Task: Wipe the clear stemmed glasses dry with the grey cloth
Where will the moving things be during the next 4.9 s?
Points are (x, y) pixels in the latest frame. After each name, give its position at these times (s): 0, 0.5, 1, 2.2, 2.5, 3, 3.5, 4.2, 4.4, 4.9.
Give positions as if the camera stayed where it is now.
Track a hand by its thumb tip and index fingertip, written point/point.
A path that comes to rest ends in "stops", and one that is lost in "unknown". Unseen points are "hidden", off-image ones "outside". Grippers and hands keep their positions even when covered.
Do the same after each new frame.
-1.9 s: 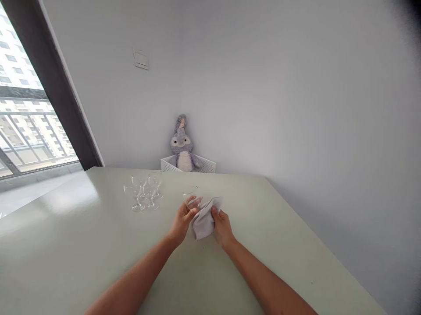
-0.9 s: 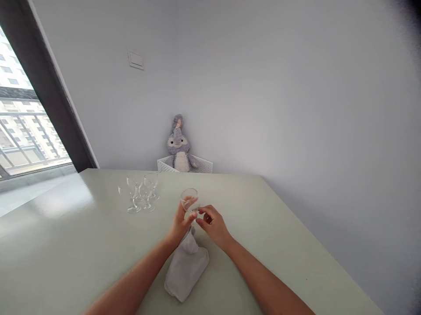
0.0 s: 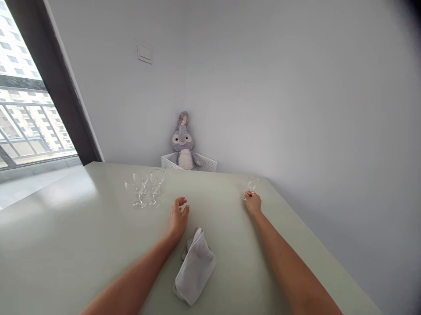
grey cloth: (195, 269) (195, 269) (196, 269) (224, 229) (215, 232) (210, 227) (214, 224) (212, 235) (213, 223) (220, 227)
clear stemmed glass: (151, 189) (151, 189) (152, 191) (192, 199) (196, 206) (205, 211) (206, 214) (207, 213) (209, 217) (212, 217)
left hand: (188, 206)/(186, 200) (167, 201)/(159, 198) (163, 198)/(148, 197) (183, 198)/(187, 198) (197, 207)/(196, 201) (208, 218)/(209, 203) (205, 213)/(211, 209) (207, 216)/(209, 204) (204, 213)/(208, 207) (202, 217)/(200, 220)
right hand: (246, 194)/(245, 194) (240, 201)/(236, 199) (202, 255)/(197, 259) (231, 212)/(234, 207) (215, 224)/(214, 212) (219, 216)/(212, 221) (214, 223)/(210, 227) (218, 217)/(213, 226) (208, 232)/(210, 235) (222, 223)/(219, 229)

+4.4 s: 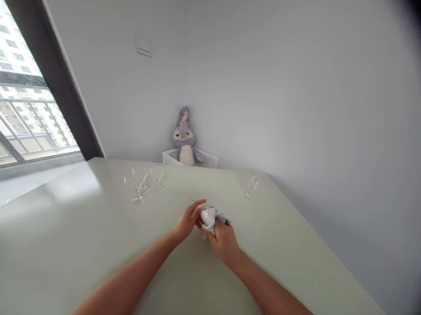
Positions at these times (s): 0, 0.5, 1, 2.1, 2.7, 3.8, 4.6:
grey cloth: (210, 219) (217, 223) (230, 197) (211, 216) (213, 219) (204, 252) (204, 252)
clear stemmed glass: (206, 213) (209, 212) (199, 196) (220, 203) (200, 202) (209, 212) (242, 182)
left hand: (202, 208)/(207, 202) (200, 212)/(198, 215) (194, 203)/(192, 209) (207, 217)/(213, 208) (207, 213)/(197, 193) (211, 222)/(203, 200) (205, 219)/(201, 199)
right hand: (206, 227)/(207, 230) (220, 219)/(216, 224) (223, 212)/(222, 204) (215, 214)/(208, 213) (219, 210)/(216, 212) (209, 222)/(203, 216) (238, 187)/(237, 191)

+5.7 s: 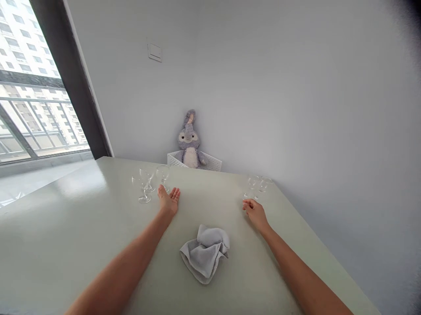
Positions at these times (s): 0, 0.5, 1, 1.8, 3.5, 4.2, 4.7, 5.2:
grey cloth: (206, 253) (200, 251) (223, 218) (217, 237) (220, 237) (224, 230) (232, 206) (230, 215)
clear stemmed glass: (164, 178) (166, 176) (176, 180) (208, 206) (216, 214) (223, 216) (216, 210) (232, 219)
left hand: (160, 185)/(160, 187) (156, 182)/(163, 182) (170, 181)/(172, 184) (210, 210)/(207, 201) (217, 221)/(219, 208) (209, 218)/(211, 216) (205, 214)/(203, 217) (215, 223)/(220, 213)
right hand: (244, 203)/(242, 203) (206, 256)/(199, 253) (224, 218)/(223, 214) (221, 223)/(216, 219) (225, 219)/(220, 221) (228, 221)/(226, 222) (222, 226)/(219, 216) (236, 211)/(232, 215)

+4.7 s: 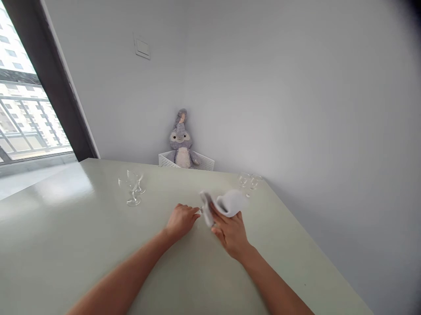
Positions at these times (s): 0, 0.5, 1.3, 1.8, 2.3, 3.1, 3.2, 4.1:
grey cloth: (224, 205) (223, 214) (211, 236) (194, 264) (201, 268) stops
clear stemmed glass: (208, 210) (224, 218) (192, 198) (189, 193) (217, 217) (230, 183) stops
left hand: (197, 215)/(196, 218) (208, 223)/(212, 213) (202, 209)/(206, 209) (195, 206)/(196, 204) (206, 228)/(211, 211) (206, 226)/(211, 220) (206, 225)/(211, 220) (135, 195)/(128, 195)
right hand: (215, 226)/(212, 216) (229, 210)/(225, 214) (214, 218)/(210, 219) (197, 253)/(195, 259) (208, 223)/(207, 220) (225, 188)/(226, 187) (226, 188)/(226, 186) (215, 214)/(213, 212)

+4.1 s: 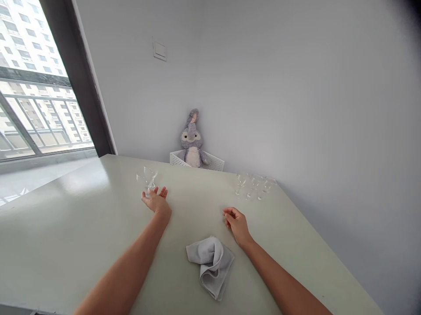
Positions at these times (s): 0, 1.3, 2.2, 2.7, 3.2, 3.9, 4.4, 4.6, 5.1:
grey cloth: (212, 263) (226, 227) (218, 231) (221, 230) (221, 230) (220, 229) (220, 230) (224, 223) (230, 220)
clear stemmed glass: (146, 184) (204, 195) (215, 205) (215, 208) (218, 207) (215, 210) (214, 209) (219, 209) (220, 208)
left hand: (151, 190)/(144, 190) (200, 195)/(201, 193) (217, 214)/(219, 198) (216, 211)/(217, 195) (218, 213)/(221, 200) (214, 208)/(216, 200) (214, 207)/(215, 198) (212, 208)/(213, 201) (212, 213)/(212, 208)
right hand: (226, 214)/(224, 212) (234, 208)/(236, 208) (225, 214)/(217, 214) (227, 212)/(218, 216) unknown

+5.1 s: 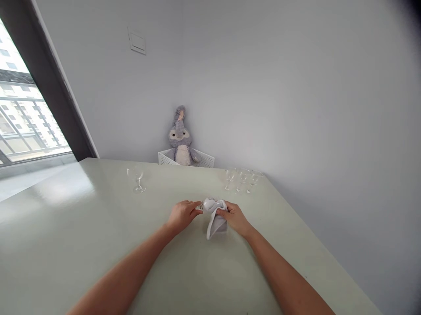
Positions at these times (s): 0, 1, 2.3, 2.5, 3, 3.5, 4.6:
grey cloth: (215, 217) hidden (209, 239) (212, 246) stops
clear stemmed glass: (207, 206) (214, 205) (191, 193) (191, 193) (211, 206) (233, 189) (232, 186)
left hand: (201, 211)/(201, 206) (209, 215)/(209, 201) (195, 201)/(188, 191) (197, 202)/(193, 193) (206, 220)/(209, 202) (205, 219)/(210, 205) (136, 186)/(141, 183)

